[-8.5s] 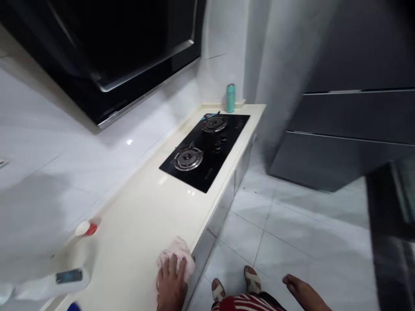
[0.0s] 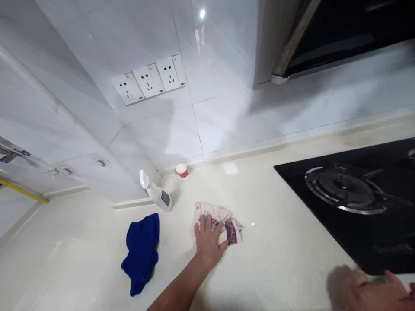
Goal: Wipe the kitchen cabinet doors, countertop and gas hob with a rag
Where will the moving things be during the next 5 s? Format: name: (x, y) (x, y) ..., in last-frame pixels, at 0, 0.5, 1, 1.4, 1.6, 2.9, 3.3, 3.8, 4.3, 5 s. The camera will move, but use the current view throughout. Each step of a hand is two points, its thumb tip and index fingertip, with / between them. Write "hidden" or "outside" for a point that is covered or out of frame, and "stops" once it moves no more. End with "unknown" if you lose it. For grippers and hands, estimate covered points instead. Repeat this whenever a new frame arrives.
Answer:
pink rag: (217, 223) (192, 197) (204, 172) (249, 168) (271, 175) (280, 182) (323, 238) (318, 250) (391, 278) outside
left hand: (228, 243)/(222, 224) (199, 203)/(194, 194) (214, 174)/(207, 168) (262, 173)/(254, 166) (291, 185)/(281, 176) (294, 193)/(288, 181) (341, 276)/(356, 262) (257, 232)/(259, 220) (235, 224)/(233, 213) unknown

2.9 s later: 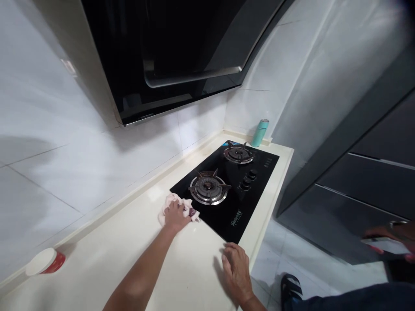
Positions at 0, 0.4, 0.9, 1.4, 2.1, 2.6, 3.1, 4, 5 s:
pink rag: (178, 210) (213, 250) (214, 265) (245, 252) (251, 239) (238, 207) (239, 228) (240, 296) outside
left hand: (189, 215)/(184, 205) (230, 278)/(232, 255) (171, 290)/(170, 270) (149, 300)/(145, 281) unknown
right hand: (224, 257)/(223, 254) (230, 257)/(228, 248) (198, 300)/(196, 265) (232, 253)/(241, 250) (259, 218)/(250, 218) (225, 212)/(232, 202) unknown

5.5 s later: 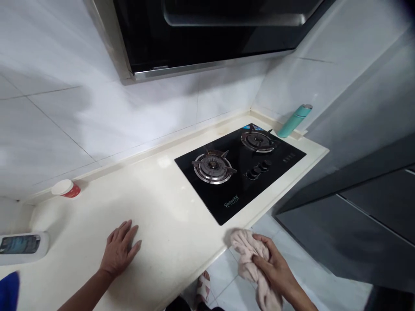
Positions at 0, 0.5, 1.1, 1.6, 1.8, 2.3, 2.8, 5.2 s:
pink rag: (253, 263) (200, 218) (164, 180) (189, 232) (179, 203) (168, 207) (211, 238) (177, 249)
right hand: (253, 250)/(252, 235) (189, 218)/(192, 203) (152, 184)/(156, 175) (183, 245)/(176, 232) (171, 207)/(171, 197) (161, 219)/(160, 206) (206, 243)/(203, 228) (172, 276)/(167, 250)

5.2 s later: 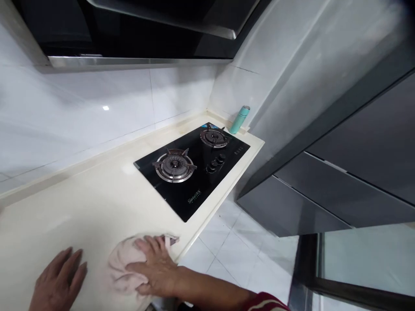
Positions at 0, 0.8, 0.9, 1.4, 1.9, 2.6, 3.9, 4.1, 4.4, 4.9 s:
pink rag: (139, 263) (112, 268) (122, 255) (136, 187) (30, 228) (144, 208) (138, 294) outside outside outside
left hand: (82, 268)/(83, 247) (131, 275)/(120, 256) (142, 263)/(131, 246) (148, 189)/(141, 180) (35, 229)/(15, 221) (155, 214)/(149, 200) (155, 305)/(149, 285) outside/(83, 289) outside outside
right hand: (133, 297)/(127, 269) (160, 226)/(158, 217) (159, 228)/(157, 219) (164, 229)/(158, 219) (164, 230)/(159, 219) (166, 229)/(164, 220) (167, 226)/(166, 223) stops

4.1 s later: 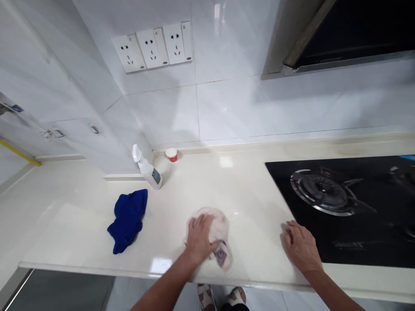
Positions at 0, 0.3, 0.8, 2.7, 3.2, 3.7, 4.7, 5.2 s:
pink rag: (209, 233) (181, 202) (163, 264) hidden (403, 275) (290, 274) (289, 241) (261, 166)
left hand: (217, 242)/(213, 220) (184, 207)/(178, 193) (165, 283)/(167, 262) unknown

